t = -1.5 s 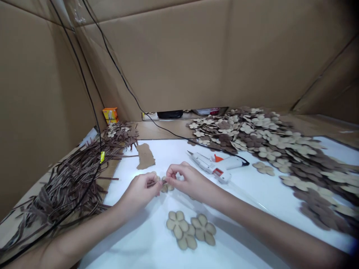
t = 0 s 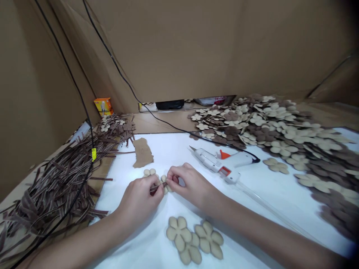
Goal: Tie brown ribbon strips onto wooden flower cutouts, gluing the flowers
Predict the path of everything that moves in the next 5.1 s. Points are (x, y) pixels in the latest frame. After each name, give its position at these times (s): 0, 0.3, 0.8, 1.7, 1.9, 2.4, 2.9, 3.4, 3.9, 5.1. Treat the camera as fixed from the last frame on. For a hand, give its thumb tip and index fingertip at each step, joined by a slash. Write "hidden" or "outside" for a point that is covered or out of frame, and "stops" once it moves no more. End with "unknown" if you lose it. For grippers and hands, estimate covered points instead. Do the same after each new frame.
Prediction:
right hand: (169, 180)/(170, 185) (170, 180)/(170, 186) (170, 180)/(172, 183) (169, 177)/(171, 181) (169, 175)/(171, 180) (169, 178)/(170, 182) (167, 179)/(171, 181) (174, 174)/(175, 176) (178, 192)/(165, 184) (177, 196)/(165, 187)

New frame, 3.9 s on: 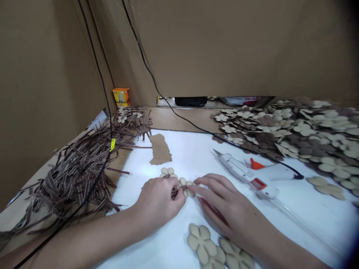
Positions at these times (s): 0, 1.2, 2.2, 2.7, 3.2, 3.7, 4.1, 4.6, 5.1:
left hand: (179, 190)/(175, 198) (178, 189)/(173, 197) (178, 189)/(174, 198) (178, 188)/(174, 200) (178, 188)/(174, 200) (178, 188)/(173, 200) (177, 188)/(172, 200) (173, 191)/(166, 207) (172, 194)/(159, 211)

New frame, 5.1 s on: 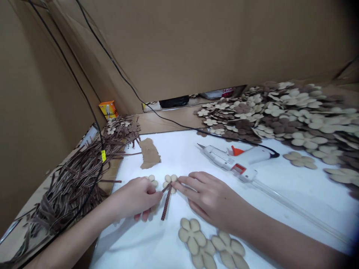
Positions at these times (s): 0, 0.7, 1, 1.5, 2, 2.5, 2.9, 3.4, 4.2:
folded brown ribbon strip: (167, 197) (174, 201) (174, 204) (172, 205) (167, 203) (166, 203) (169, 206) (168, 206) (173, 210)
left hand: (161, 193)/(150, 213) (171, 194)/(171, 180) (171, 198)/(169, 186) (170, 195)/(169, 177) (172, 191)/(169, 187) (173, 190)/(169, 187) (172, 191)/(170, 190) (169, 185)/(168, 190) (174, 191)/(170, 194)
right hand: (189, 195)/(171, 185) (186, 190)/(172, 183) (178, 189)/(175, 182) (173, 186)/(173, 167) (167, 188)/(170, 169) (169, 188)/(170, 167) (167, 190)/(170, 168) (169, 189)/(171, 166) (172, 195)/(172, 165)

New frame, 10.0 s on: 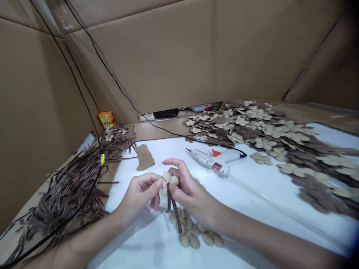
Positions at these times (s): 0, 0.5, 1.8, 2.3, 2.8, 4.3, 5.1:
left hand: (164, 180)/(164, 192) (162, 177)/(161, 189) (163, 175)/(159, 190) (162, 175)/(161, 189) (160, 176)/(161, 184) (159, 176)/(156, 193) (163, 188)/(164, 189)
right hand: (169, 183)/(162, 165) (178, 162)/(171, 161) unknown

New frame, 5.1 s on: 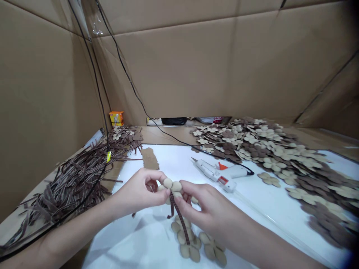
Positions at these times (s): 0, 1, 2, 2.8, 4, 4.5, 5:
small beige wooden flower cutout: (172, 190) (172, 191) (173, 193) (174, 190) (158, 169) (167, 206) (162, 170)
folded brown ribbon strip: (176, 209) (177, 210) (177, 214) (181, 209) (163, 184) (164, 226) (151, 192)
left hand: (170, 193)/(170, 194) (174, 193)/(173, 195) (178, 195)/(170, 200) (177, 188)/(169, 196) (158, 161)/(155, 173) (171, 194)/(160, 204) (161, 162)/(176, 172)
right hand: (177, 197)/(180, 208) (176, 198)/(180, 208) (176, 199)/(172, 210) (174, 194)/(176, 206) (179, 179)/(187, 195) (201, 163)/(184, 152) (206, 155)/(165, 162)

